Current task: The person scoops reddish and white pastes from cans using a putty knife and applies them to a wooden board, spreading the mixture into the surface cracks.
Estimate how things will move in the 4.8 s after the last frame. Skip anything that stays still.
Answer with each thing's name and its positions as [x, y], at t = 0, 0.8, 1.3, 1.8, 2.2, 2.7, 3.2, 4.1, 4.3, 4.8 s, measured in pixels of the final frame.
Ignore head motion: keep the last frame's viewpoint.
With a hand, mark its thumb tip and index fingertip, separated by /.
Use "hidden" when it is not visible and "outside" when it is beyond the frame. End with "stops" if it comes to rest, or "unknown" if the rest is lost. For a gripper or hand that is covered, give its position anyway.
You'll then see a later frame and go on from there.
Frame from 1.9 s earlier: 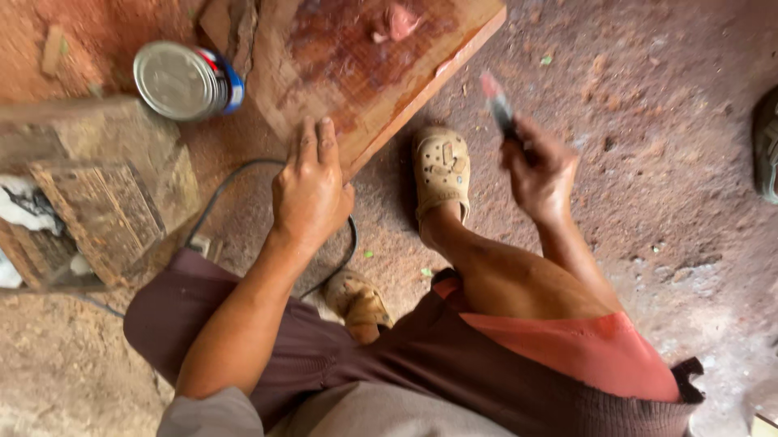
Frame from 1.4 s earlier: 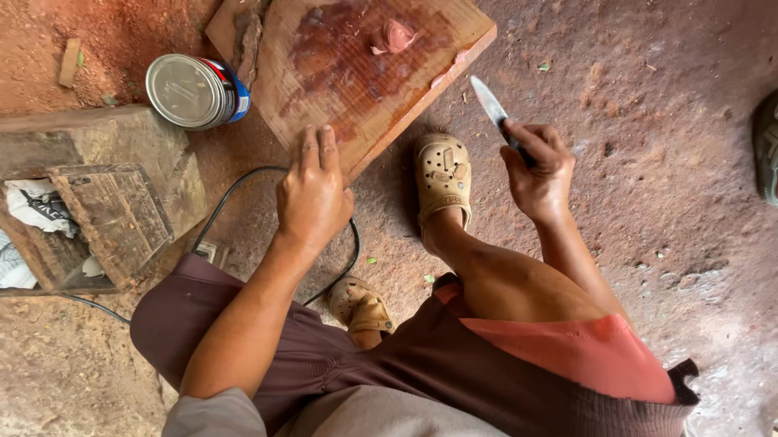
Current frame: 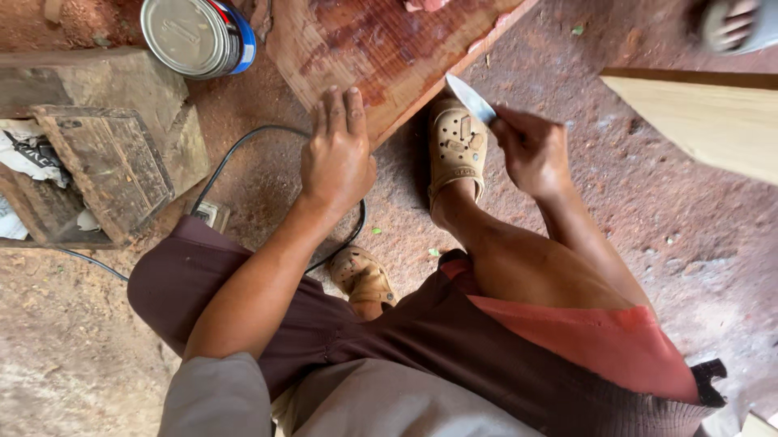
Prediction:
putty knife with black handle: [484, 110] [485, 111] [497, 111] [505, 111] [476, 131] [507, 71] [507, 130] [514, 100] [520, 99] [502, 102]
stained wooden board: [377, 44] [382, 49] [386, 51] [389, 51] [387, 53] [386, 48] [393, 47] [387, 48] [391, 55] [388, 59]
left hand: [357, 146]/[348, 89] [359, 147]/[351, 89] [357, 147]/[352, 96] [371, 145]/[363, 107] [371, 144]/[363, 106] [368, 146]/[361, 110] [367, 140]/[359, 99] [365, 139]/[357, 102] [366, 141]/[360, 103] [353, 156]/[347, 86]
right hand: [497, 121]/[489, 109] [497, 131]/[496, 103] [521, 123]/[511, 115] [528, 122]/[511, 102] [516, 120]/[498, 108] [534, 105]/[516, 82] [513, 149]/[517, 126] [542, 111]/[524, 97] [538, 118]/[526, 103] [512, 118]/[503, 108]

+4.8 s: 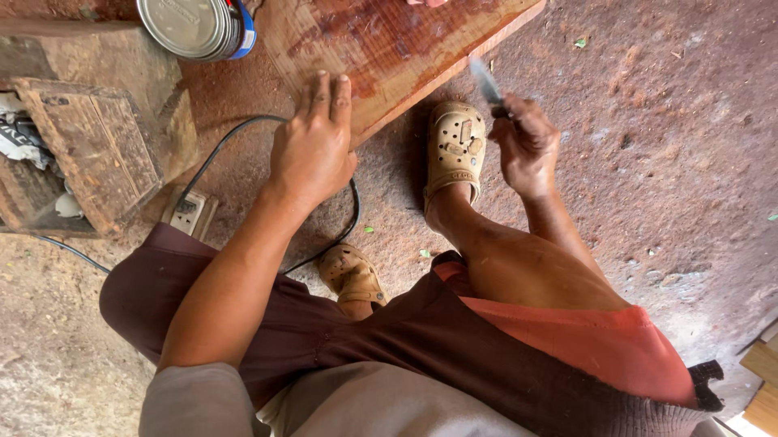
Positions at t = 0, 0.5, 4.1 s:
putty knife with black handle: [494, 97] [502, 82] hidden
stained wooden board: [383, 46] [389, 39] [304, 31]
left hand: [343, 144]/[340, 71] [345, 132]/[349, 81] [245, 32]/[246, 3]
right hand: [502, 114]/[495, 103] [520, 100]/[509, 100] outside

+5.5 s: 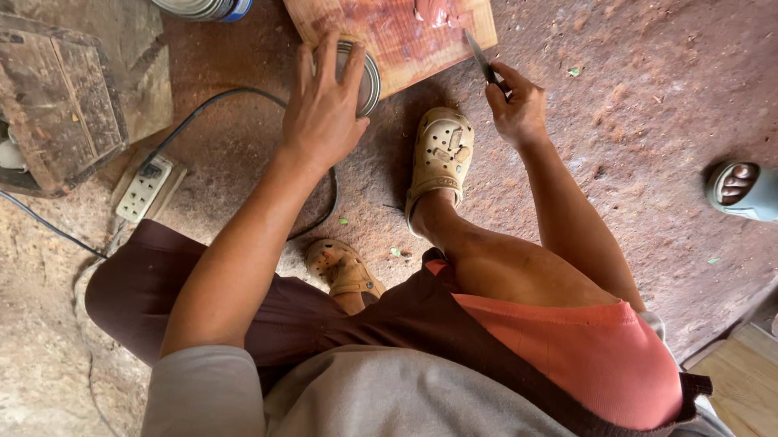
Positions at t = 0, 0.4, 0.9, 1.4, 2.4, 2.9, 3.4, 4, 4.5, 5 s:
putty knife with black handle: [485, 67] [483, 73] [500, 65] [504, 73] [461, 89] [434, 99] [431, 104] [428, 109] [434, 101] [430, 112]
yellow can of white paste: [353, 87] [352, 105] [354, 83] [354, 83] [398, 81] [402, 82] [404, 83] [402, 81] [385, 80] [386, 80]
round metal can lid: [348, 79] [346, 94] [311, 71] [284, 90] hidden hidden hidden hidden hidden hidden
left hand: [367, 123]/[359, 40] [361, 137]/[374, 70] [299, 97]/[320, 44] [205, 50]/[273, 43] [409, 143]/[412, 76] [402, 145]/[417, 78] [398, 145]/[420, 82] [393, 137]/[393, 57] [383, 136]/[366, 52] [383, 135]/[367, 53]
right hand: [491, 83]/[492, 62] [493, 86]/[487, 67] [511, 90]/[507, 64] [513, 102]/[513, 71] [449, 114]/[438, 99] [458, 118]/[442, 113] [438, 121]/[436, 112] [453, 120]/[452, 114] [447, 122]/[448, 118] [450, 136]/[442, 118]

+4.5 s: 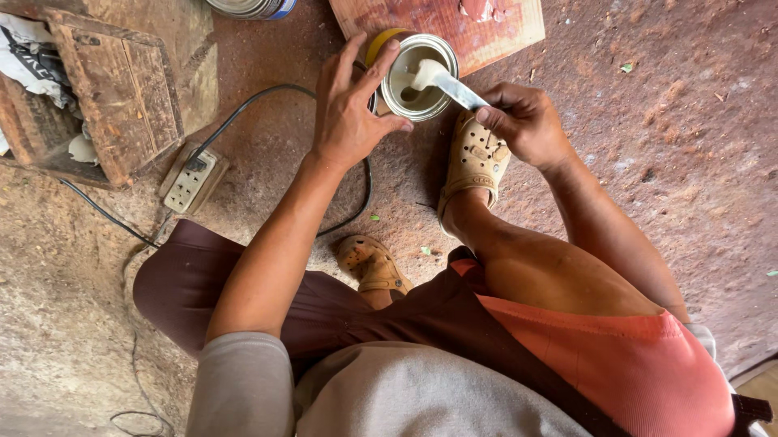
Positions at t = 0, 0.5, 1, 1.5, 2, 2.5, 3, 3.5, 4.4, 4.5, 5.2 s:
putty knife with black handle: [462, 93] [458, 105] [462, 99] [461, 105] [472, 93] [460, 102] [525, 60] [529, 56] [518, 40] [515, 48] [521, 40]
yellow can of white paste: [412, 73] [413, 72] [415, 74] [414, 73] [409, 73] [410, 75] [402, 76] [404, 69] [286, 69] stops
round metal can lid: hidden hidden hidden hidden hidden hidden hidden [400, 71] [271, 72] stops
left hand: [408, 130]/[394, 45] [409, 129]/[395, 45] [412, 132]/[398, 45] [412, 132]/[398, 46] [411, 130]/[394, 45] [413, 130]/[395, 45] [418, 127]/[408, 44] [432, 105]/[434, 35] [388, 114]/[373, 62] [399, 110]/[392, 73] [384, 94]/[396, 59]
right hand: [475, 116]/[476, 112] [478, 130]/[470, 112] [478, 121]/[469, 112] [479, 121]/[470, 115] [482, 126]/[472, 103] [479, 127]/[474, 116] [522, 88]/[526, 67] [536, 76]/[533, 63] [531, 61]/[524, 52] [528, 66]/[521, 57] [546, 84]/[527, 46]

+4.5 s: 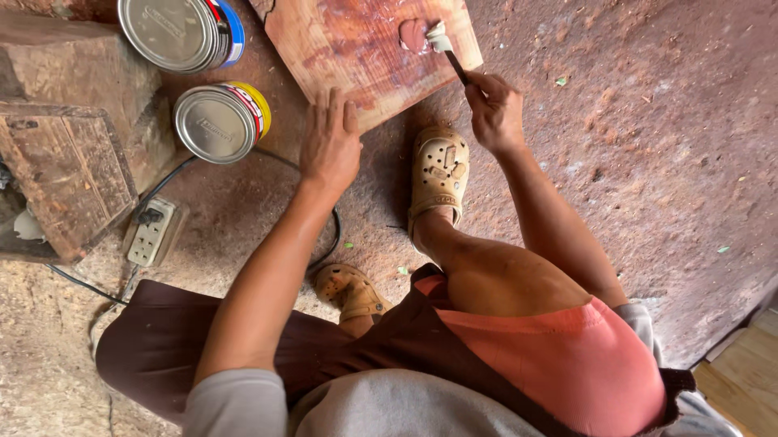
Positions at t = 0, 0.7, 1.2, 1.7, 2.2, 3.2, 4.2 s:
putty knife with black handle: [457, 67] [462, 59] [438, 74] [436, 54] [442, 49] [449, 40] [454, 77]
stained wooden board: [371, 49] [380, 48] [368, 44] [370, 42] [370, 61] [364, 27] [366, 25]
left hand: [356, 135]/[345, 101] [341, 121]/[348, 87] [339, 118]/[342, 83] [343, 129]/[342, 95] [341, 136]/[344, 101] [346, 130]/[344, 85] [350, 130]/[345, 82]
right hand: [471, 83]/[464, 74] [492, 97]/[469, 64] [445, 90]/[439, 70] [457, 84]/[440, 66] [451, 85]/[440, 80] [467, 72]/[441, 66] [463, 73]/[439, 63]

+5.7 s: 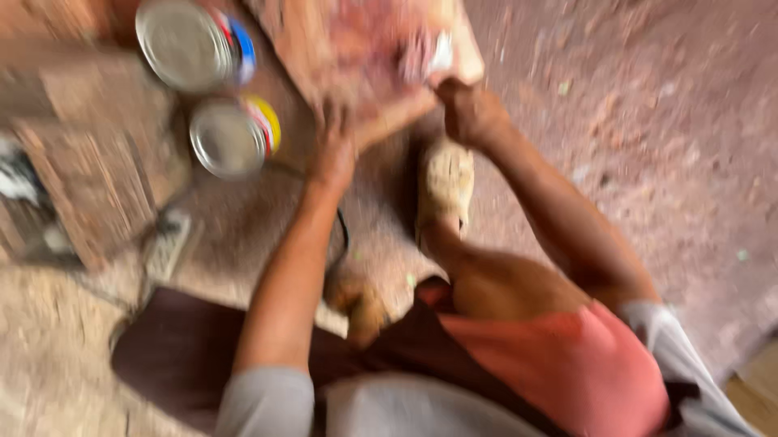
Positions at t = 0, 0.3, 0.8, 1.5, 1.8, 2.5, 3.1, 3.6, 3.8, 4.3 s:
putty knife with black handle: [433, 86] [430, 112] [432, 100] [446, 91] [448, 73] [432, 107] [449, 81] [435, 112] [434, 81] [437, 66]
stained wooden board: [367, 51] [370, 66] [370, 61] [373, 63] [372, 73] [375, 71] [373, 65] [376, 65] [377, 58] [382, 69]
right hand: [470, 98]/[445, 82] [461, 105]/[434, 85] [471, 105]/[446, 89] [462, 98]/[436, 86] [468, 106]/[442, 93] [461, 103]/[428, 82] [465, 103]/[452, 102] [463, 96]/[439, 93] [473, 100]/[449, 91] [465, 106]/[443, 87]

